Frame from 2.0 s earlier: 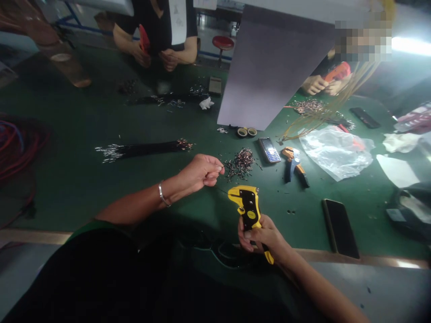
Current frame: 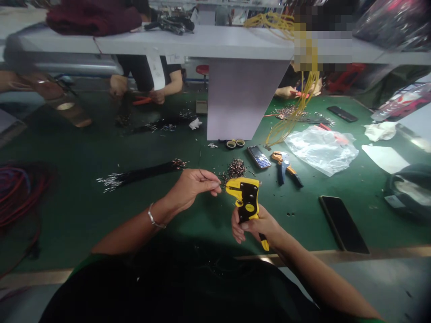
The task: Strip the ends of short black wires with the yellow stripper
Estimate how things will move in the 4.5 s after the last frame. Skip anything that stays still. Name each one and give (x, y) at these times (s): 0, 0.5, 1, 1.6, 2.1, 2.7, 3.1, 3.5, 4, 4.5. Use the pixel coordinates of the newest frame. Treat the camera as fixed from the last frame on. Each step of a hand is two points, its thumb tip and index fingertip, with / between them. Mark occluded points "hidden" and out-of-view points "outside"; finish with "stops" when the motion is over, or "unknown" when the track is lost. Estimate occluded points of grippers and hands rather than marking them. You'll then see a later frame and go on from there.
yellow and black wire stripper: (250, 209) (245, 209) (240, 208) (240, 208) (240, 207) (239, 209) (235, 204) (230, 204) (230, 201) (226, 200)
short black wire: (205, 179) (204, 178) (207, 178) (207, 177) (207, 178) (207, 178) (207, 175) (208, 172) (208, 170) (205, 163)
left hand: (221, 184)/(219, 182) (221, 184)/(219, 181) (221, 183)/(218, 182) (220, 181)/(218, 181) (221, 183)/(218, 182) (220, 183)/(219, 183) (218, 179)/(217, 179) (213, 169)/(215, 170) (212, 168)/(215, 167) (207, 163)/(210, 160)
right hand: (241, 228)/(238, 223) (238, 227)/(232, 220) (233, 228)/(227, 219) (232, 225)/(227, 220) (231, 224)/(228, 221) (227, 220)/(230, 221) (222, 212)/(227, 212) (219, 209)/(224, 209) (219, 210)/(225, 209) (221, 213)/(224, 209)

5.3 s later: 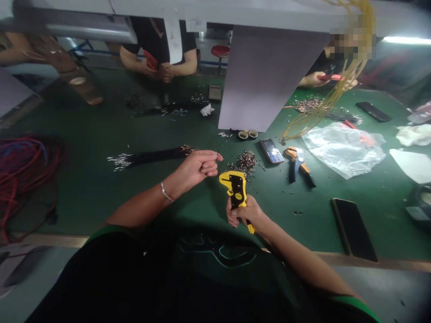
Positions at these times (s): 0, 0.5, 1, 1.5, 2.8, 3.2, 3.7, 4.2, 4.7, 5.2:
yellow and black wire stripper: (238, 197) (242, 202) (248, 202) (293, 186) (220, 210) stops
short black wire: (218, 157) (223, 158) (225, 162) (213, 154) (216, 149) (226, 155) (225, 153) (231, 160) (230, 173) (228, 175)
left hand: (218, 159)/(220, 160) (221, 165)/(222, 167) (225, 167)/(223, 171) (213, 151)/(214, 154) (214, 159)/(220, 163) (219, 167)/(225, 171) (222, 165)/(226, 169) (231, 172)/(233, 176) (235, 181)/(238, 186) (234, 182)/(237, 188)
right hand: (229, 214)/(230, 209) (240, 224)/(237, 216) (250, 227)/(244, 219) (283, 206)/(279, 194) (225, 210)/(222, 202) (224, 185)/(220, 187) (226, 186)/(224, 188) (228, 190)/(226, 193) (232, 190)/(238, 198) (233, 190)/(234, 201)

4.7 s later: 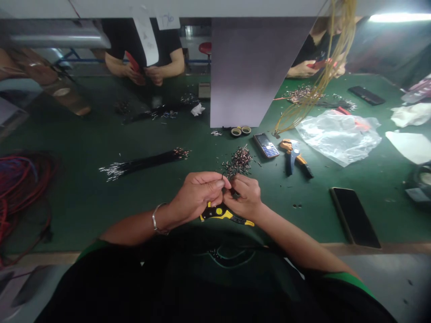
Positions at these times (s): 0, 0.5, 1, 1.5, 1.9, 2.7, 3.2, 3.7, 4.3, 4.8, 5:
short black wire: (223, 174) (221, 177) (196, 156) (197, 154) (211, 161) (201, 150) (207, 155) (201, 154) (218, 174) (208, 164) (206, 164)
left hand: (228, 183)/(231, 188) (226, 184)/(229, 190) (203, 158)/(208, 165) (199, 154)/(204, 158) (213, 162)/(216, 164) (201, 148)/(204, 147) (208, 154)/(209, 150) (205, 149)/(205, 156) (219, 176)/(220, 178) (212, 165)/(213, 169) (211, 165)/(213, 168)
right hand: (227, 191)/(234, 199) (229, 191)/(230, 202) (245, 167)/(241, 169) (239, 168)/(234, 165) (221, 187)/(221, 188) (241, 162)/(239, 171) (237, 168)/(238, 176) (240, 165)/(242, 174) (236, 168)/(238, 177) (233, 187)/(235, 189) (227, 220)/(226, 202)

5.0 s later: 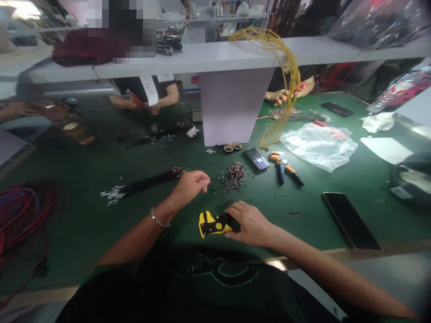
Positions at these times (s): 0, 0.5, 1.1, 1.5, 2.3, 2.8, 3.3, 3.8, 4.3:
yellow and black wire stripper: (220, 225) (230, 211) (243, 184) (239, 187) (230, 191) (232, 192) (233, 193) (233, 193) (232, 189)
short black wire: (205, 180) (204, 174) (212, 182) (216, 185) (214, 189) (216, 190) (217, 192) (218, 193) (220, 189)
left hand: (209, 181)/(211, 184) (206, 174)/(205, 175) (213, 182)/(215, 184) (216, 186)/(219, 187) (221, 196)/(228, 192) (222, 196)/(230, 194) (222, 196)/(226, 201) (220, 196)/(224, 201) (222, 193)/(221, 199)
right hand: (229, 234)/(227, 216) (236, 219)/(233, 209) (251, 210)/(234, 191) (241, 210)/(230, 191) (236, 206)/(231, 184) (236, 206)/(232, 188) (236, 205)/(233, 193) (236, 205)/(232, 194) (234, 200)/(233, 194)

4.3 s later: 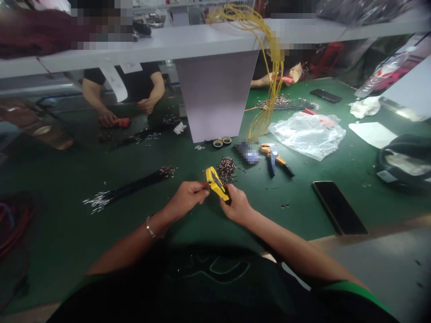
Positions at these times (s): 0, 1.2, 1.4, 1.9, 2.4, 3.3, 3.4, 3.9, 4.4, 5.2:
yellow and black wire stripper: (219, 188) (224, 196) (225, 199) (227, 201) (228, 201) (229, 205) (228, 205) (224, 198) stops
short black wire: (206, 188) (195, 181) (195, 183) (197, 186) (197, 186) (198, 185) (198, 186) (197, 185) (198, 181) (200, 180)
left hand: (209, 192)/(207, 200) (194, 181)/(198, 183) (194, 183)/(199, 185) (195, 185)/(200, 188) (196, 186)/(199, 189) (195, 186)/(199, 189) (196, 186)/(199, 189) (197, 183)/(200, 185) stops
right hand: (223, 198)/(221, 192) (225, 218)/(218, 205) (224, 221)/(217, 207) (225, 221)/(219, 209) (225, 221)/(220, 211) (222, 221)/(225, 216) (221, 220)/(224, 216) (218, 212)/(222, 208) (222, 212)/(223, 205) (223, 220)/(219, 211)

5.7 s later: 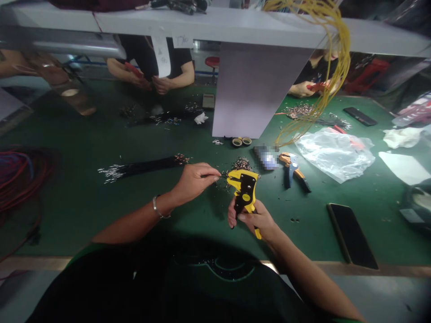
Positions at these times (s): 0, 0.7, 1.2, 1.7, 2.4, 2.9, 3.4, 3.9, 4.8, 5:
yellow and black wire stripper: (246, 198) (246, 200) (245, 200) (242, 198) (260, 192) (246, 195) (241, 200) (243, 200) stops
right hand: (240, 218)/(235, 211) (238, 217)/(236, 212) (236, 216)/(237, 212) (235, 212)/(237, 208) (247, 205)/(247, 201) (240, 217)/(231, 197) (235, 221)/(226, 198) (236, 220)/(227, 201) (235, 220)/(231, 210) (235, 219)/(232, 211)

